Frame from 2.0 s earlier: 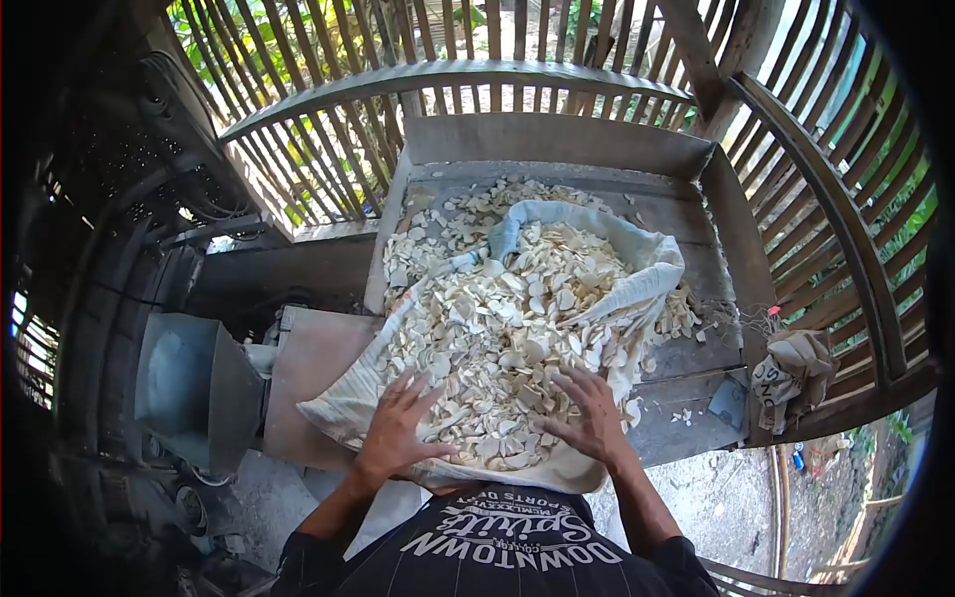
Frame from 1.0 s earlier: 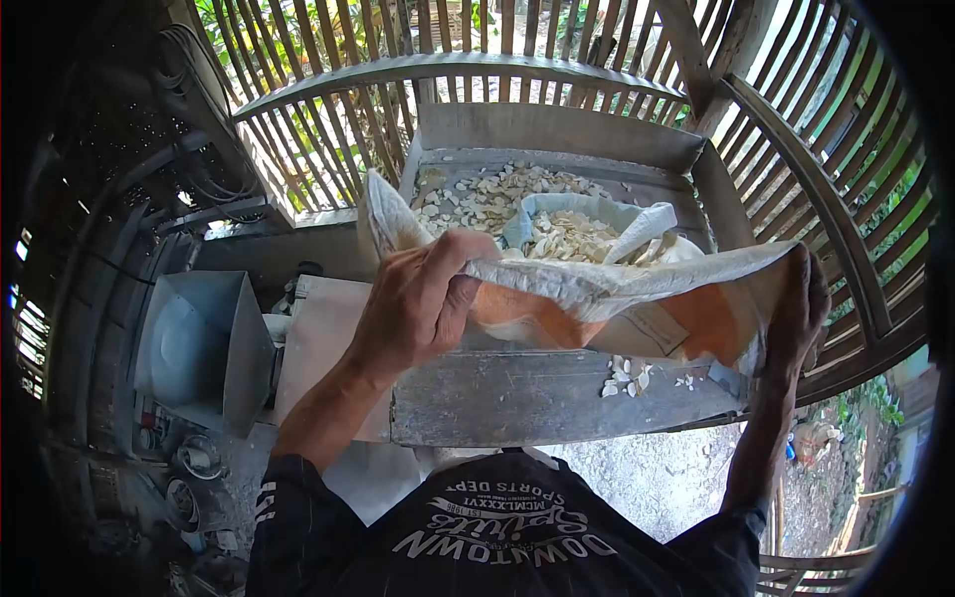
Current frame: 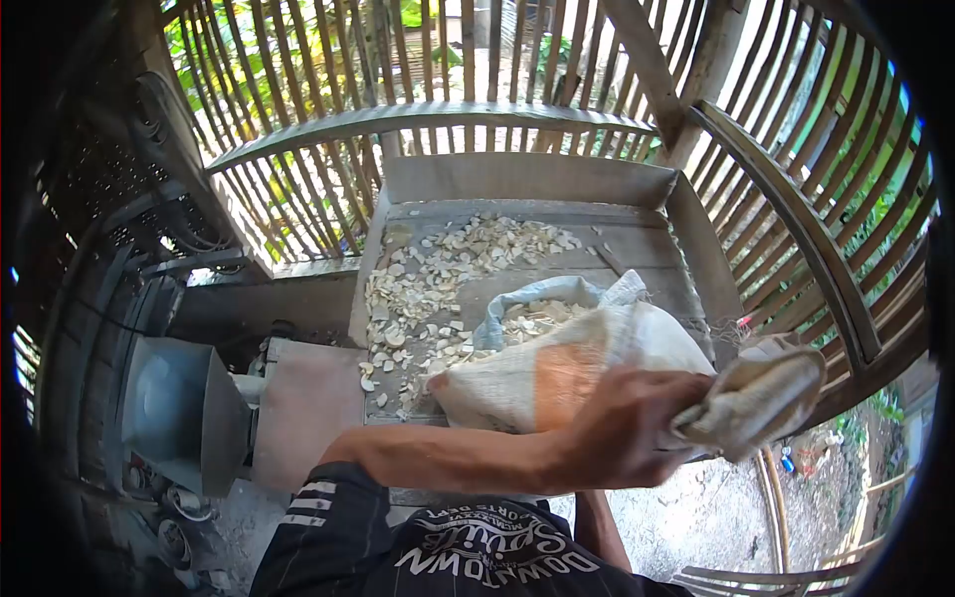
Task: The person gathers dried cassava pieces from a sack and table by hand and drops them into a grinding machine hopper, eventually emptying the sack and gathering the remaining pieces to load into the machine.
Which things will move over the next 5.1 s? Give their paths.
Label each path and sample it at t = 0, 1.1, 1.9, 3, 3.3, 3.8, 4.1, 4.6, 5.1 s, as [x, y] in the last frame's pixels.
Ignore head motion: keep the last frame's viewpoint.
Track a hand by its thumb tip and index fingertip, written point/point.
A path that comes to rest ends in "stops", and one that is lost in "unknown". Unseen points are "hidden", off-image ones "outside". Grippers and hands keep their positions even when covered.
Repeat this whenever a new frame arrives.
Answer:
white, blue and orange woven sack: [597, 366] [471, 265] [453, 202] [636, 220] [748, 234] [742, 273] [746, 280] stops
pile of dried cassava pieces: [534, 321] [450, 421] [507, 348] stops
left hand: [697, 443]/[717, 398] [360, 117]/[339, 133] [293, 138]/[262, 145] [618, 237]/[638, 242] [587, 301]/[575, 274] [491, 447]/[430, 408] [516, 474]/[461, 406] [506, 464]/[453, 400] [501, 480]/[456, 410]
right hand: [627, 406]/[668, 387] [546, 254]/[559, 268] [529, 93]/[543, 109] [654, 235]/[652, 227] [750, 260]/[753, 238] [734, 279]/[729, 286] [620, 407]/[659, 358] [561, 380]/[566, 369] [726, 479]/[739, 486]

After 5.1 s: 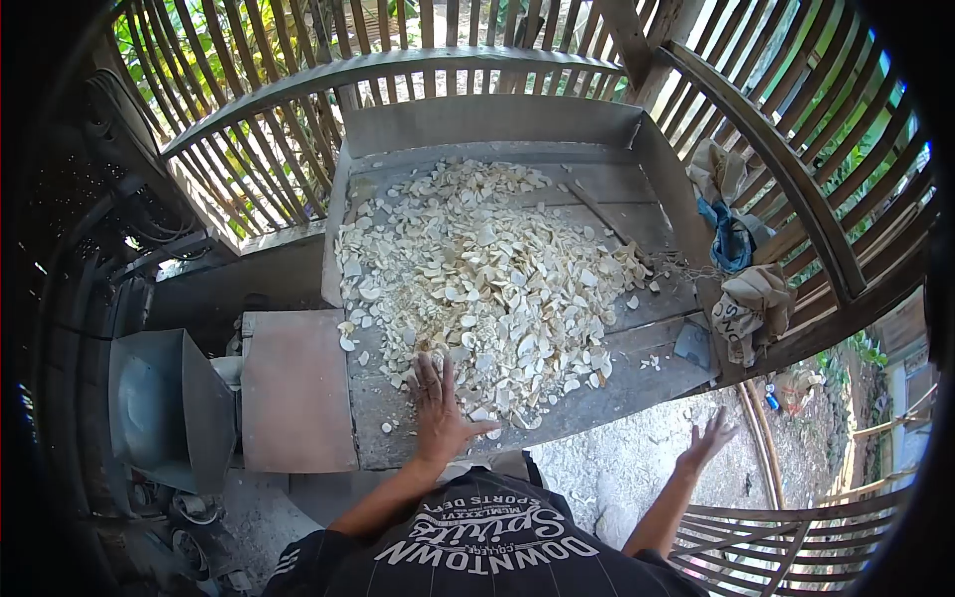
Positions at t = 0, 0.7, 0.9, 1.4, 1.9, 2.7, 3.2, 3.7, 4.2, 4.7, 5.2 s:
pile of dried cassava pieces: [485, 291] [482, 269] [488, 268] [475, 272] stops
handful of dried cassava pieces: hidden hidden hidden [483, 308] [493, 323] [492, 281] [256, 300] [128, 405] [128, 407] [129, 414] [149, 426]
left hand: [497, 428]/[443, 359] [495, 324]/[441, 266] [491, 340]/[445, 286] [468, 298]/[441, 279] [482, 317]/[454, 296] [475, 286]/[464, 272] [230, 311]/[217, 289] [99, 394]/[108, 385] [119, 398]/[126, 405] [123, 403]/[129, 413] [135, 413]/[134, 412]
right hand: [723, 411]/[735, 419] [502, 333]/[501, 270] [486, 355]/[478, 293] [486, 352]/[505, 275] [489, 370]/[506, 289] [492, 308]/[497, 272] [260, 332]/[269, 263] [118, 417]/[118, 381] [123, 413]/[119, 382] [127, 405]/[122, 388] [149, 413]/[135, 394]

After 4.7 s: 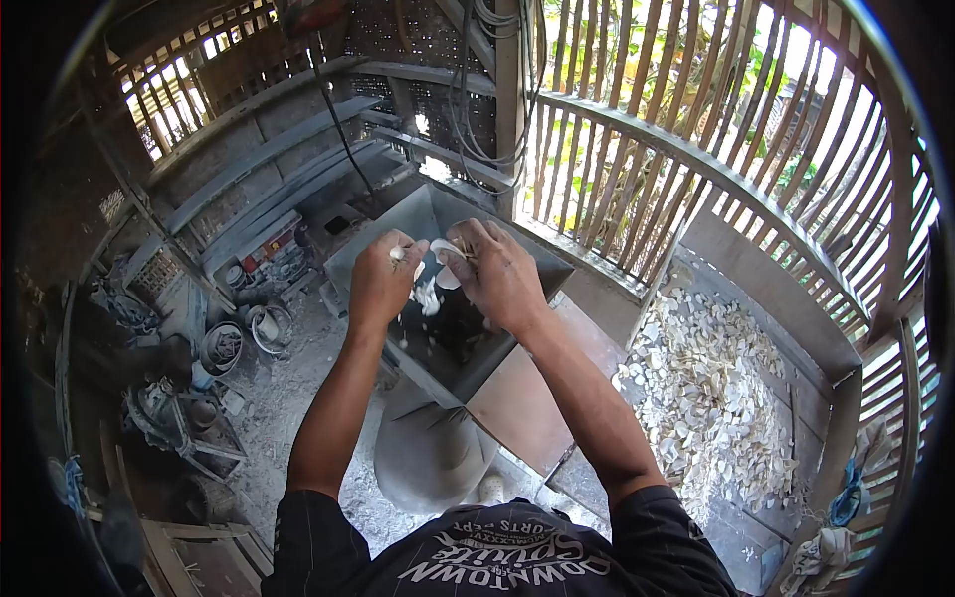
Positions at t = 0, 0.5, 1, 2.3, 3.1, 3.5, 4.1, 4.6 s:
handful of dried cassava pieces: [428, 261] [429, 289] hidden hidden hidden hidden hidden hidden
handful of dried cassava pieces: hidden hidden hidden [740, 414] [751, 409] [759, 391] [541, 232] [443, 252]
left hand: [425, 245]/[412, 256] [425, 264]/[416, 260] [384, 268]/[384, 245] [743, 409]/[738, 382] [755, 406]/[747, 386] [766, 388]/[761, 364] [539, 201]/[510, 173] [435, 243]/[418, 222]
right hand: [449, 257]/[459, 239] [450, 282]/[450, 253] [620, 345]/[667, 283] [728, 438]/[752, 408] [747, 418]/[759, 402] [756, 400]/[771, 381] [546, 227]/[563, 179] [447, 262]/[466, 231]

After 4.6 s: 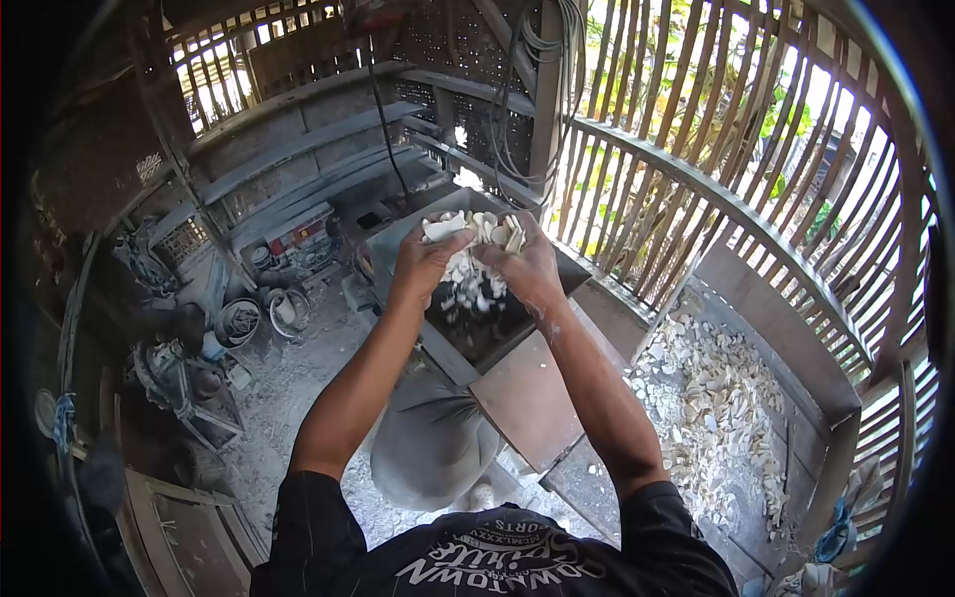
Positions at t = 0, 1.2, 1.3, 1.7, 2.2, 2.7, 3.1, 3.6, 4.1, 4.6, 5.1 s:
thin wooden stick: [789, 459] [789, 459] [789, 459] [789, 459] [789, 459] [789, 459] [789, 459] [789, 459] [793, 447] [800, 467] [802, 482]
left hand: [469, 233]/[455, 215] [453, 260]/[447, 239] [452, 258]/[442, 241] [453, 249]/[447, 240] [467, 270]/[461, 259] [639, 406]/[637, 376] [684, 444]/[684, 418] [678, 366]/[665, 339] [694, 382]/[691, 368] [678, 352]/[674, 325] [720, 362]/[723, 342]
right hand: [477, 251]/[496, 228] [480, 252]/[496, 231] [479, 254]/[496, 236] [486, 250]/[492, 238] [509, 260]/[536, 224] [673, 506]/[714, 503] [655, 504]/[715, 492] [770, 511]/[783, 526] [789, 477]/[798, 477] [795, 494]/[801, 493] [778, 404]/[789, 396]

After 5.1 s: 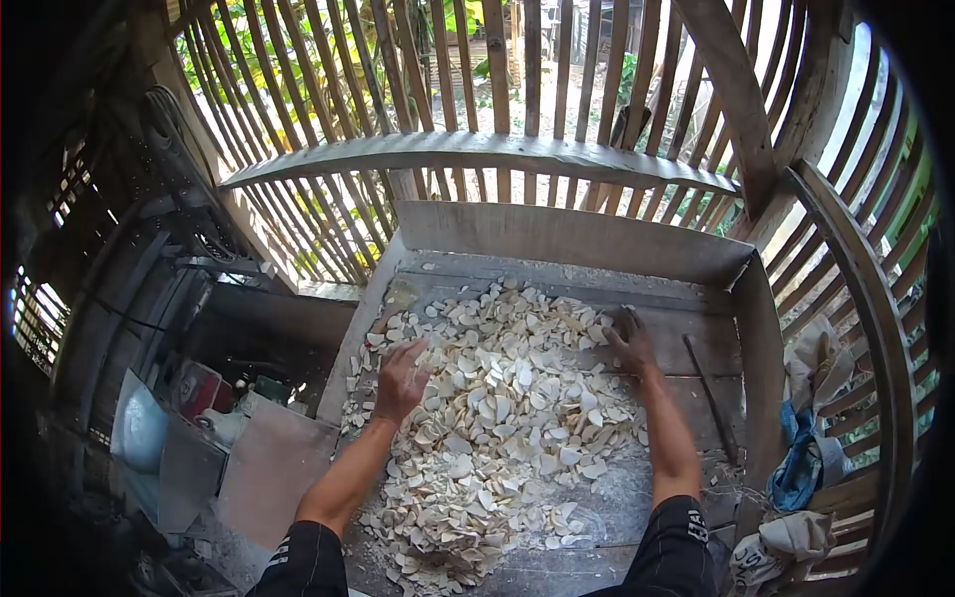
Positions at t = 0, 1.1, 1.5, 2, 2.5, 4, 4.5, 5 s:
pile of dried cassava pieces: [485, 418] [488, 487] [480, 486] [459, 473] [448, 477] stops
handful of dried cassava pieces: hidden hidden hidden [464, 474] [452, 484] [122, 432] [123, 432] [129, 437]
left hand: [432, 368]/[425, 339] [499, 463]/[506, 431] [459, 506]/[435, 450] [462, 488]/[441, 445] [442, 483]/[433, 455] [117, 423]/[122, 414] [128, 437]/[123, 421] [132, 435]/[127, 429]
right hand: [603, 335]/[623, 309] [535, 467]/[538, 423] [531, 529]/[567, 462] [453, 514]/[486, 449] [439, 505]/[471, 460] [113, 449]/[117, 412] [126, 443]/[116, 416] [135, 449]/[127, 426]

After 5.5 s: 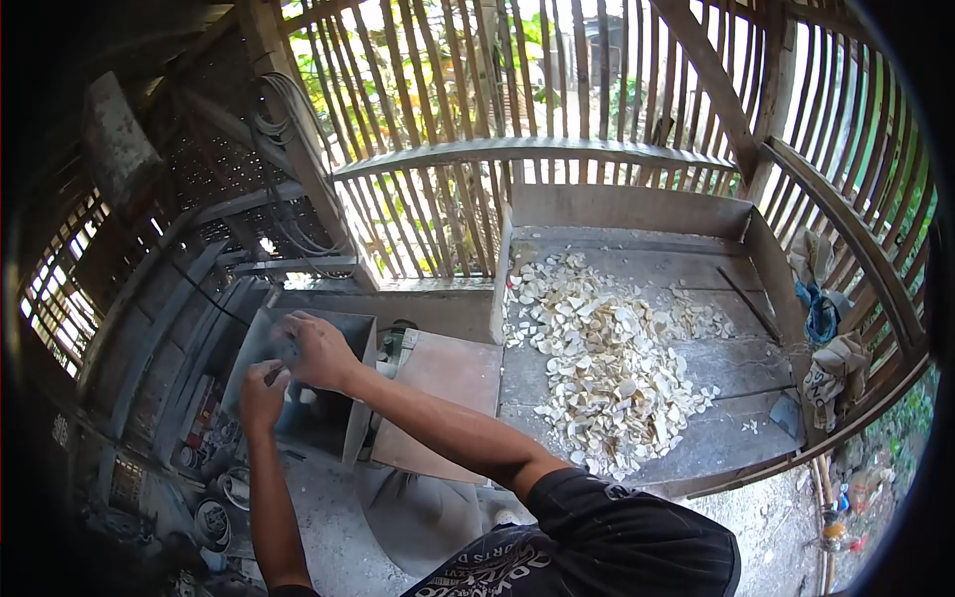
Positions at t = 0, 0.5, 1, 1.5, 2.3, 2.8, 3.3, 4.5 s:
pile of dried cassava pieces: [609, 366] [609, 366] [618, 358] [614, 341] [604, 338] stops
handful of dried cassava pieces: hidden hidden hidden [630, 363] [645, 336] [609, 316] [307, 303] [282, 357]
left hand: [282, 375]/[273, 364] [445, 449]/[424, 430] [620, 443]/[586, 378] [632, 367]/[614, 345] [640, 334]/[634, 323] [604, 310]/[594, 293] [284, 308]/[280, 294] [271, 360]/[266, 346]
right hand: [288, 354]/[281, 335] [599, 456]/[646, 411] [624, 436]/[675, 391] [623, 400]/[647, 342] [641, 357]/[651, 321] [608, 339]/[615, 291] [310, 338]/[308, 277] [292, 364]/[290, 335]

